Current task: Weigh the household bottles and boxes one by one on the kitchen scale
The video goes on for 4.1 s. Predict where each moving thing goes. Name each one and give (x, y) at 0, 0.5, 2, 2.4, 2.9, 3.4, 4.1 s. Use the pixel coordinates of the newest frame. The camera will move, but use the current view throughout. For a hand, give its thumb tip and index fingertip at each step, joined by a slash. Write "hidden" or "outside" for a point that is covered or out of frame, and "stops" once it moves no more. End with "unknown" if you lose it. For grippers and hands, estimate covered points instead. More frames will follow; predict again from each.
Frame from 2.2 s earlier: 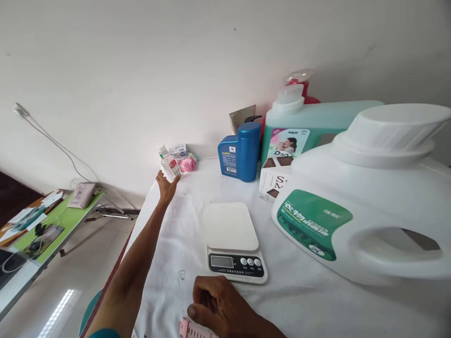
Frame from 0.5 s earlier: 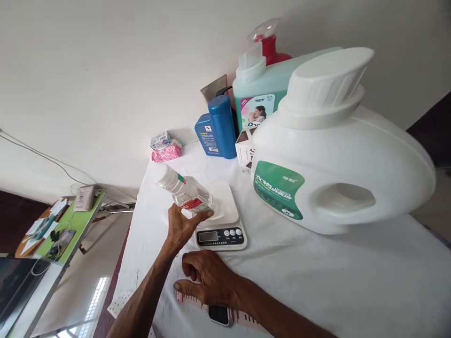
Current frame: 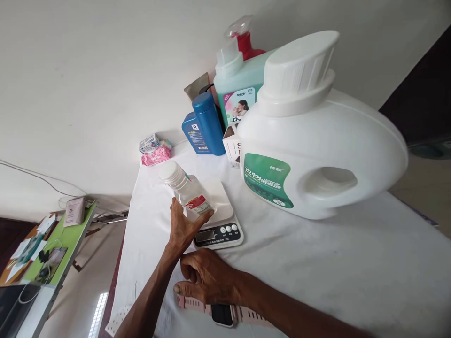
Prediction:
small clear bottle with white cap: (187, 192) (189, 191) (205, 143) stops
small white and blue soap box: (149, 144) (149, 144) (149, 144) (149, 144) (150, 144) (152, 146) (205, 197)
left hand: (212, 212)/(196, 201) (162, 196)/(176, 192) (216, 152)/(203, 147) (174, 146)/(156, 146) (166, 144)/(139, 148) (162, 150)/(143, 146) (217, 216)/(196, 180)
right hand: (178, 297)/(192, 283) (179, 293)/(192, 281) (184, 286)/(194, 282) (185, 285)/(193, 281) (185, 289)/(193, 282) (185, 286)/(194, 281) (184, 284)/(193, 280)

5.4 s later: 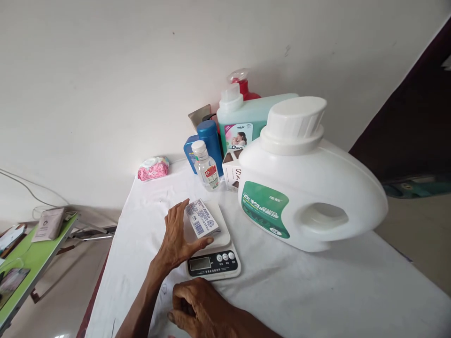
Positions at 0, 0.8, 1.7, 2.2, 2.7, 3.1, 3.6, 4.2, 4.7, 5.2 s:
small white and blue soap box: (201, 219) (208, 179) (228, 155) stops
pink and teal wet wipes pack: (154, 169) (154, 169) (154, 169) (148, 171) (147, 174) (154, 176) (153, 194) (198, 223) stops
left hand: (208, 237)/(190, 201) (220, 191)/(200, 168) (215, 169)/(210, 158) (171, 170)/(167, 159) (168, 175)/(166, 177) (161, 186)/(145, 176) (156, 203)/(147, 197) (173, 229)/(170, 202) (170, 226)/(173, 223) (156, 217)/(165, 213)

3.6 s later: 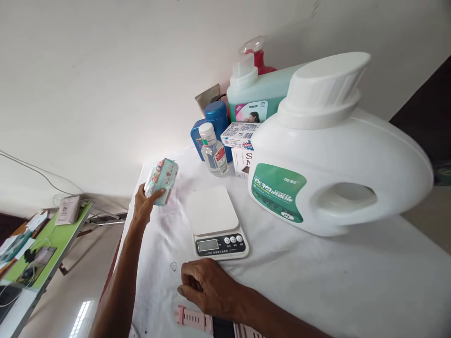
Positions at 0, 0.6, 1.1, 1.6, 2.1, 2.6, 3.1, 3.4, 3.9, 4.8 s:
small clear bottle with white cap: (214, 151) (214, 151) (214, 151) (214, 151) (214, 151) (214, 151) (214, 151) (213, 150) (204, 152) (200, 192)
pink and teal wet wipes pack: (161, 180) (206, 208) (206, 208) (206, 208) (209, 206) (351, 276) (347, 279) stops
left hand: (164, 189)/(155, 184) (182, 212)/(178, 188) (179, 211)/(182, 208) (165, 202)/(173, 199) (205, 222)/(191, 201) (331, 303)/(306, 241) (266, 203)/(246, 182) (224, 160)/(205, 150) (217, 160)/(203, 158) (170, 199)/(188, 191)

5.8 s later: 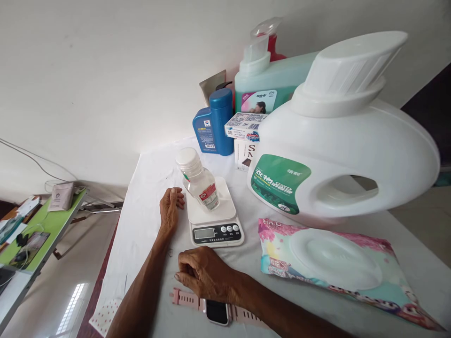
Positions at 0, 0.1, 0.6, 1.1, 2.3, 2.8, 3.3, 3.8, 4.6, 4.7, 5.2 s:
small clear bottle with white cap: (199, 181) (199, 181) (199, 181) (164, 159) (158, 131) stops
blue plastic bottle: (214, 125) (214, 125) (214, 125) (214, 125) (214, 125) (214, 128) (179, 137) (195, 171) (200, 171) stops
left hand: (174, 187)/(182, 194) (169, 188)/(179, 190) (212, 201)/(196, 197) (181, 170)/(171, 167) (177, 131)/(157, 136) (216, 131)/(208, 124) (179, 136)/(169, 134) (193, 181)/(182, 171) (174, 187)/(175, 201) stops

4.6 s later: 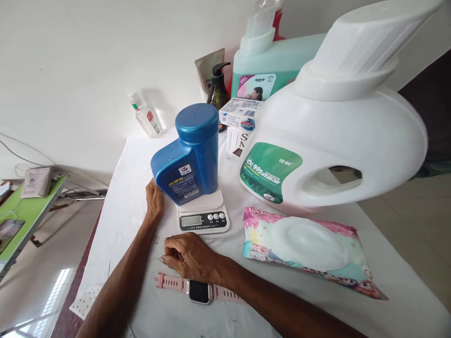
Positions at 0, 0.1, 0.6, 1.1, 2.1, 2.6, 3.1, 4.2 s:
small white and blue soap box: (240, 113) (240, 113) (240, 113) (240, 113) (240, 113) (240, 113) (240, 113) (188, 147)
blue plastic bottle: (188, 159) (188, 159) (188, 159) (191, 159) (125, 134) (126, 126) (128, 118) (128, 118)
left hand: (162, 174)/(163, 189) (165, 176)/(164, 187) (162, 176)/(162, 189) (192, 189)/(178, 175) (132, 143)/(122, 144) unknown

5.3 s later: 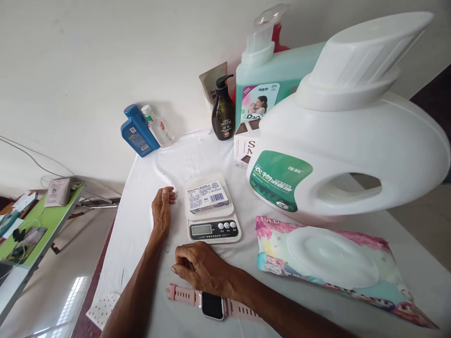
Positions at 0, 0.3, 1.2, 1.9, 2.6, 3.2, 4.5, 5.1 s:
small white and blue soap box: (208, 196) (208, 196) (167, 158) (166, 150) stops
white and brown Super Meal box: (247, 144) (247, 144) (247, 144) (244, 136) (244, 135) (228, 138) (200, 182) (200, 182)
left hand: (164, 189)/(174, 191) (168, 189)/(175, 189) (168, 164)/(160, 156) (250, 148)/(240, 118) (258, 151)/(255, 118) (234, 148)/(223, 122) (165, 198)/(163, 205) (166, 199)/(162, 206)

